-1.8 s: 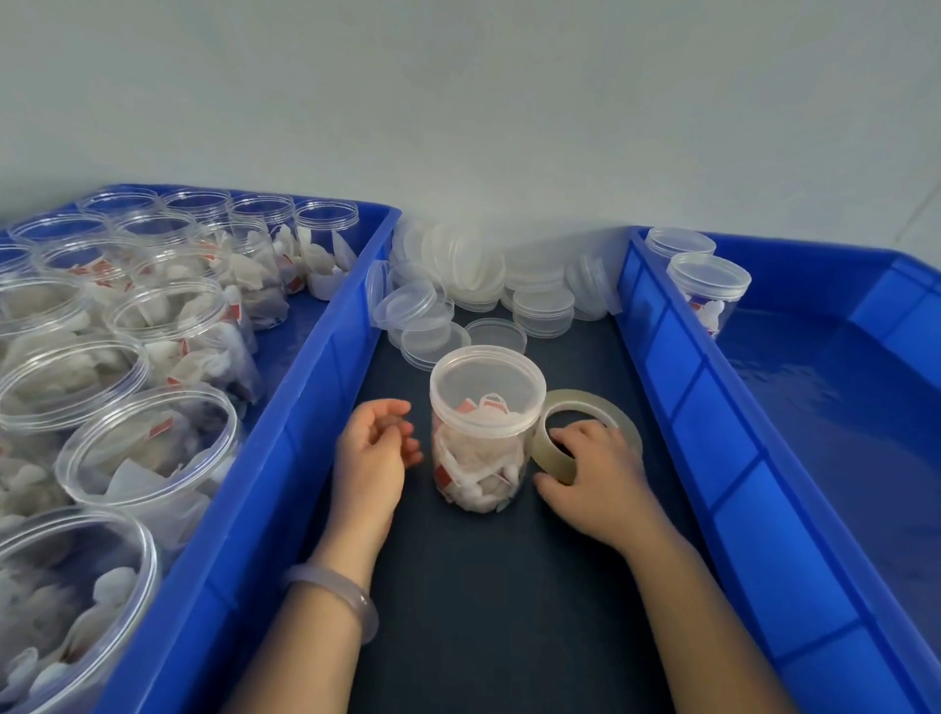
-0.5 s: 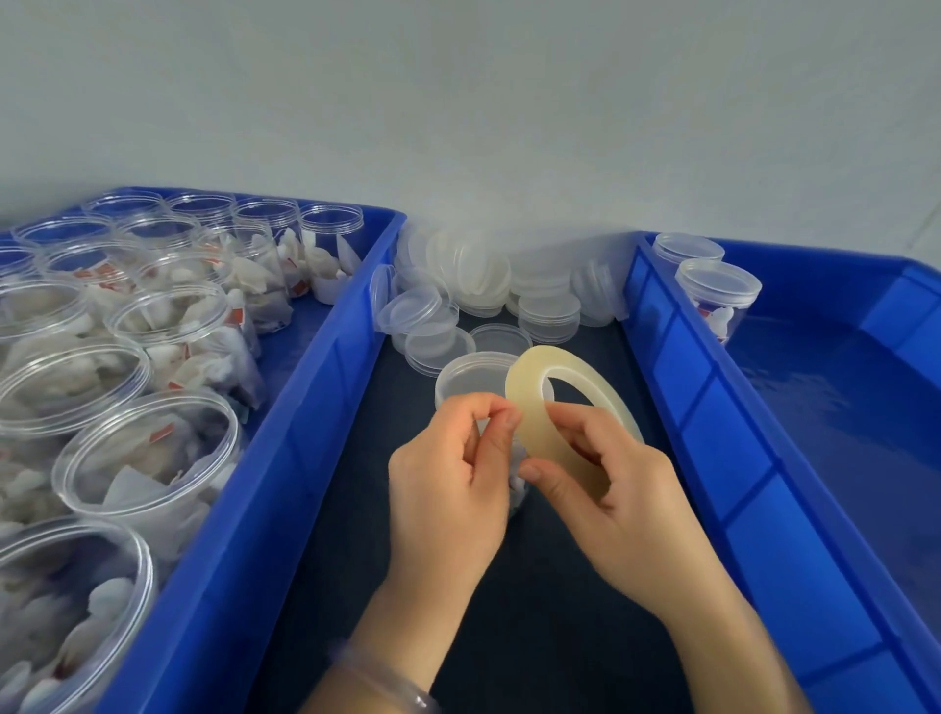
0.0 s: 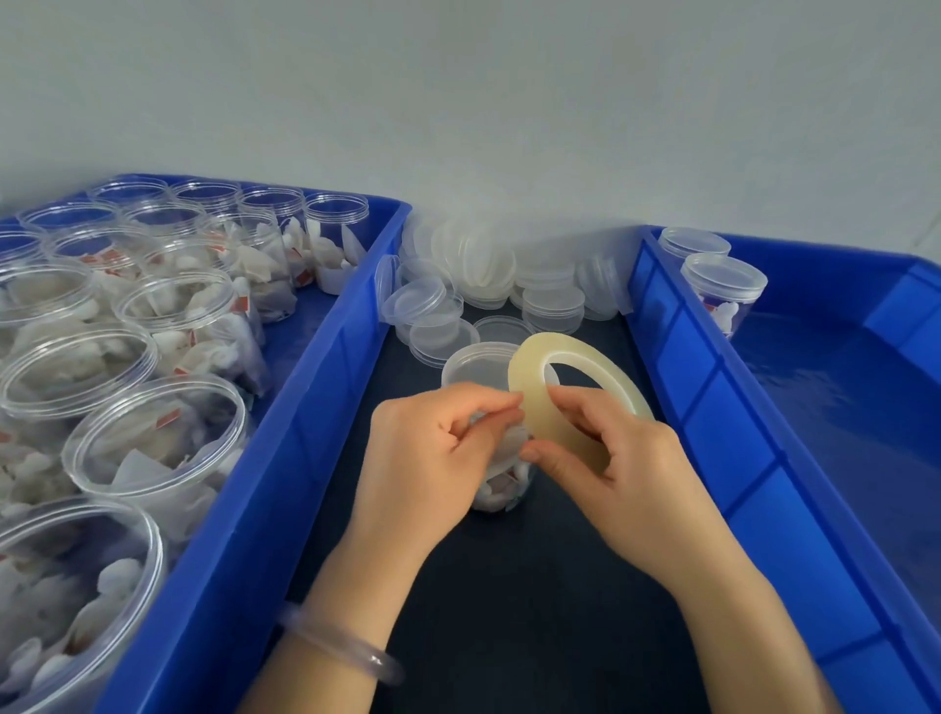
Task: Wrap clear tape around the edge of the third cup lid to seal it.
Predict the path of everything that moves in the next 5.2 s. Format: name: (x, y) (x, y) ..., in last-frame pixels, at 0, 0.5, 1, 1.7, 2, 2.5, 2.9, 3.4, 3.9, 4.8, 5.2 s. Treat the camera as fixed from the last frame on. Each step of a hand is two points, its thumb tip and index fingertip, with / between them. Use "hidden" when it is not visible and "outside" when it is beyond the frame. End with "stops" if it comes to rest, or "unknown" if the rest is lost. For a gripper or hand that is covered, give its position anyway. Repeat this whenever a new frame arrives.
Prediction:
clear lidded plastic cup of tea bags: (494, 430) (494, 430) (494, 430) (509, 419) (506, 419) (510, 421) (491, 447) (492, 473) (484, 475) (476, 479) (474, 485)
roll of clear tape: (579, 402) (606, 394) (630, 402) (593, 391) (591, 389) (593, 394) (578, 407) (575, 402) (581, 433) (592, 416) (583, 450)
left hand: (514, 407)/(527, 393) (516, 395)/(512, 400) (371, 388)/(400, 344) (560, 468)/(479, 311) (570, 449)/(481, 347) (573, 439)/(482, 350) (518, 410)/(470, 367) (492, 423)/(470, 384) (501, 445)/(459, 368) (484, 411)/(476, 390) (491, 429)/(481, 393)
right hand: (532, 451)/(531, 388) (559, 418)/(550, 404) (562, 429)/(557, 430) (535, 418)/(550, 427) (534, 415)/(543, 423) (537, 415)/(548, 422) (551, 422)/(535, 399) (539, 394)/(552, 390) (542, 440)/(522, 371) (550, 413)/(553, 403) (524, 426)/(534, 392)

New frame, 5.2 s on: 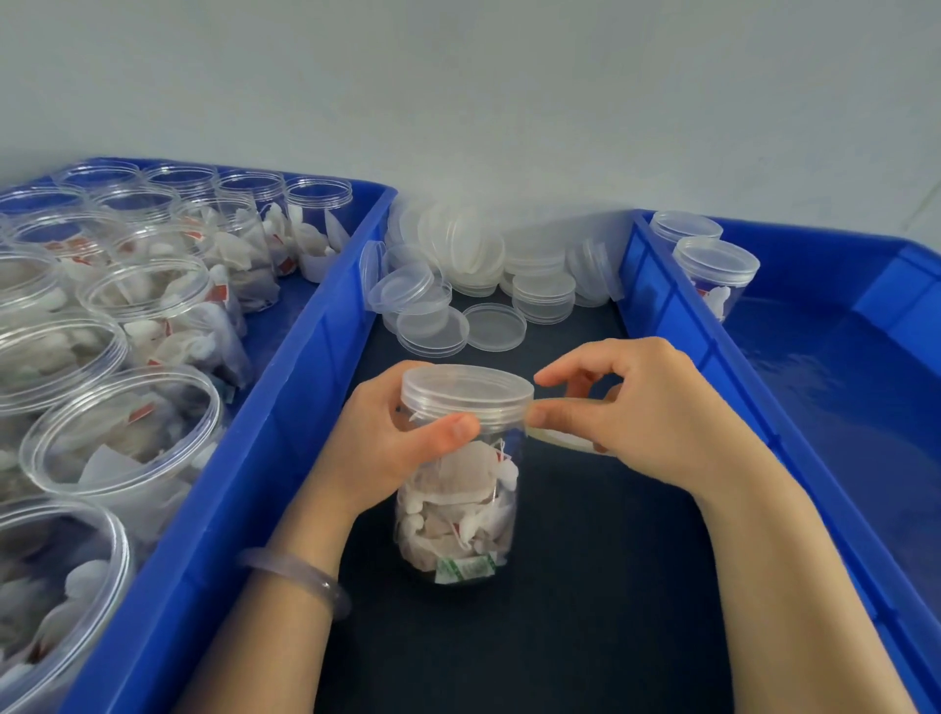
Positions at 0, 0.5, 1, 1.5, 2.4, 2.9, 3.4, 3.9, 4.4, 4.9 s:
clear lidded plastic cup of tea bags: (460, 476) (471, 457) (454, 449) (450, 454) (470, 465) (465, 462) (471, 449) (463, 475) (474, 495) (465, 443)
roll of clear tape: (575, 437) (593, 460) (582, 487) (569, 411) (577, 421) (565, 401) (572, 410) (574, 435) (580, 426) (562, 412)
left hand: (479, 417)/(469, 380) (483, 373)/(461, 358) (505, 442)/(444, 372) (482, 432)/(455, 374) (501, 424)/(471, 371) (491, 419)/(470, 364) (490, 432)/(447, 358) (487, 428)/(473, 379) (473, 433)/(491, 385) (495, 428)/(458, 355)
right hand: (514, 414)/(523, 379) (523, 421)/(527, 402) (539, 422)/(524, 412) (509, 395)/(510, 394) (531, 436)/(509, 366) (522, 408)/(506, 383) (525, 427)/(498, 379) (584, 429)/(535, 379) (545, 440)/(509, 379) (515, 427)/(504, 344)

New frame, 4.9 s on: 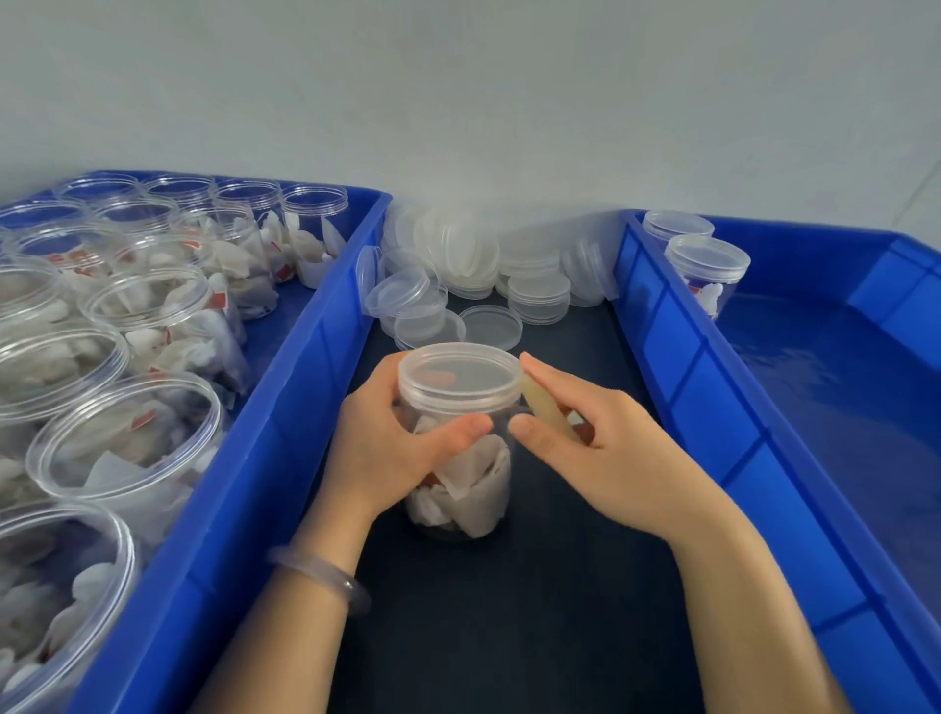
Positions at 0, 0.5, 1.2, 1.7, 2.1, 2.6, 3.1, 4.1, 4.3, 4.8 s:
clear lidded plastic cup of tea bags: (460, 442) (468, 466) (477, 417) (472, 420) (471, 428) (467, 428) (465, 431) (456, 407) (457, 406) (465, 412)
roll of clear tape: (554, 409) (569, 422) (555, 400) (577, 403) (577, 375) (570, 395) (613, 403) (562, 401) (536, 422) (536, 422)
left hand: (489, 426)/(453, 356) (489, 443)/(479, 366) (534, 439)/(478, 363) (522, 422)/(509, 321) (547, 432)/(517, 342) (520, 380)/(510, 346) (523, 377)/(512, 358) (379, 297)/(409, 330) (408, 362)/(428, 337) (503, 442)/(443, 361)
right hand: (508, 424)/(498, 344) (524, 446)/(496, 373) (520, 426)/(520, 327) (534, 403)/(529, 366) (515, 396)/(523, 330) (518, 395)/(529, 392) (545, 395)/(555, 388) (506, 431)/(521, 401) (519, 401)/(519, 358) (522, 391)/(517, 384)

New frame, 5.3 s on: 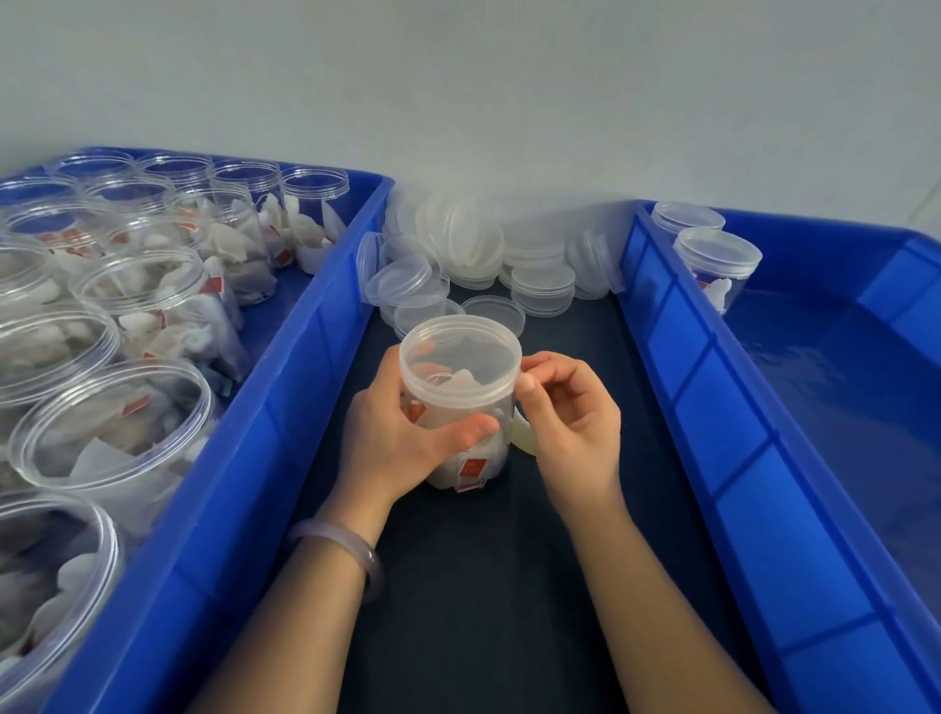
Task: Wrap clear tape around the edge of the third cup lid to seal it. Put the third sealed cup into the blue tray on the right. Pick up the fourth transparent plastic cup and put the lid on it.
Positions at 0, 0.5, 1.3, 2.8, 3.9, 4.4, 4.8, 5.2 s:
clear lidded plastic cup of tea bags: (462, 403) (476, 410) (787, 264) (744, 315) stops
clear plastic cup of tea bags: (162, 318) (162, 318) hidden (203, 174) (437, 384) (476, 411) stops
round translucent plastic lid: hidden hidden hidden hidden (452, 305) (471, 348) (469, 352) (477, 349)
left hand: (496, 423)/(448, 349) (526, 443)/(469, 348) (835, 238)/(771, 219) (212, 213)/(197, 169) (350, 335)/(409, 333) (401, 344)/(452, 393) (402, 349)/(442, 395) (408, 349)/(446, 390)
right hand: (513, 381)/(516, 376) (513, 301)/(499, 310) (867, 206)/(843, 177) (258, 170)/(267, 163) (459, 326)/(456, 313) (431, 378)/(442, 330) (422, 399)/(414, 322) (428, 391)/(413, 328)

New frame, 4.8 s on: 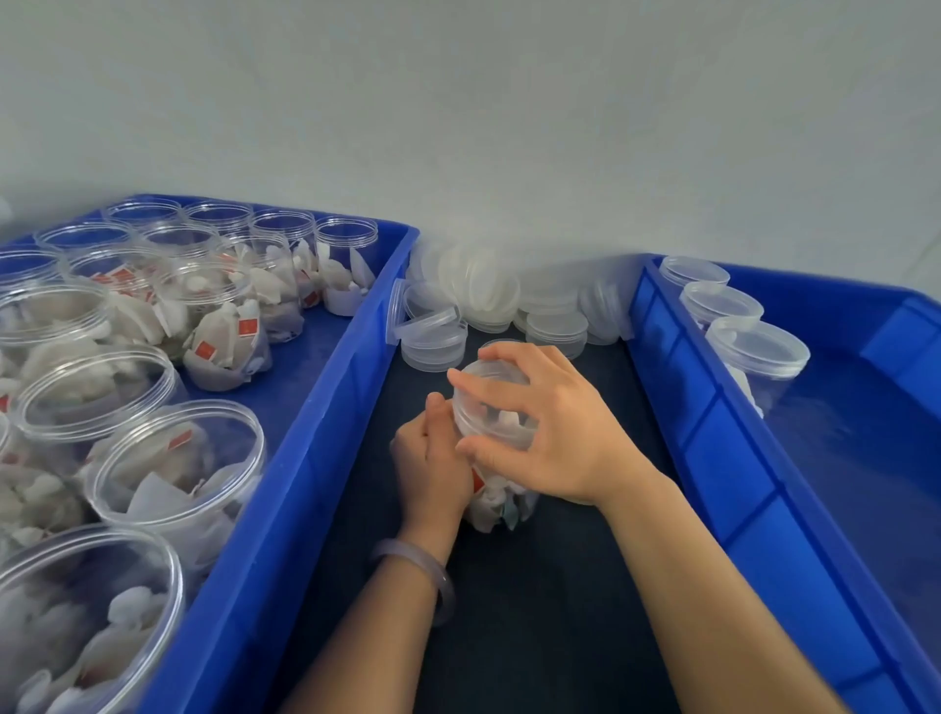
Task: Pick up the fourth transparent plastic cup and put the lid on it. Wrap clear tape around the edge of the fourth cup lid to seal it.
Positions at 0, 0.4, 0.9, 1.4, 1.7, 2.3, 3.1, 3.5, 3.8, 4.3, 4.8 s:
roll of clear tape: (568, 458) (568, 458) (568, 458) (568, 458) (568, 458) (568, 458) (568, 458) (606, 453) (620, 464) (608, 473) (610, 471)
clear plastic cup of tea bags: (498, 456) (503, 457) (503, 457) (505, 456) (504, 455) (507, 450) (512, 442) (507, 425) stops
left hand: (430, 394)/(466, 439) (436, 393)/(470, 434) (445, 401)/(496, 405) (415, 466)/(449, 462) (452, 468)/(467, 422) (553, 489)/(494, 413) (554, 471)/(526, 419) (505, 428)/(445, 403) (587, 487)/(580, 419) (550, 467)/(558, 456) (549, 467)/(553, 478)
right hand: (453, 444)/(446, 371) (459, 437)/(445, 376) (463, 442)/(455, 366) (481, 444)/(464, 367) (478, 450)/(468, 369) (478, 462)/(501, 378) (470, 433)/(527, 338) (581, 482)/(579, 461) (588, 504)/(589, 478) (556, 532)/(577, 497) (557, 534)/(573, 495)

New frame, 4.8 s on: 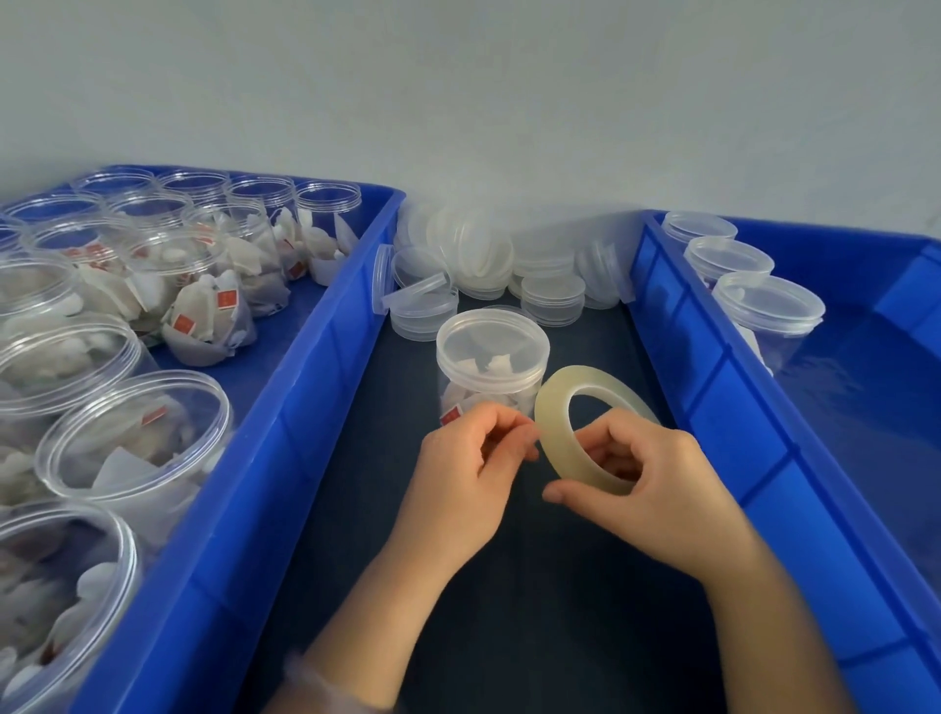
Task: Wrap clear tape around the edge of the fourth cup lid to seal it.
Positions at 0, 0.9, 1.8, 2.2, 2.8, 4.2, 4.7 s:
roll of clear tape: (598, 433) (578, 358) (575, 362) (565, 352) (569, 367) (566, 381) (582, 395)
clear plastic cup of tea bags: (490, 386) (486, 386) (481, 391) (479, 399) (469, 391) (457, 438) (483, 435)
round translucent plastic lid: (493, 346) (486, 343) (481, 343) (480, 348) (469, 330) (466, 359) (496, 355)
left hand: (536, 432)/(541, 443) (559, 445)/(471, 299) (512, 389)/(480, 315) (500, 400)/(479, 313) (507, 372)/(455, 307) (499, 366)/(476, 352) (482, 351)/(466, 342)
right hand: (543, 500)/(562, 460) (526, 384)/(548, 395) (543, 369)/(560, 355) (523, 374)/(518, 316) (547, 368)/(528, 339) (522, 383)/(510, 358) (531, 391)/(522, 336)

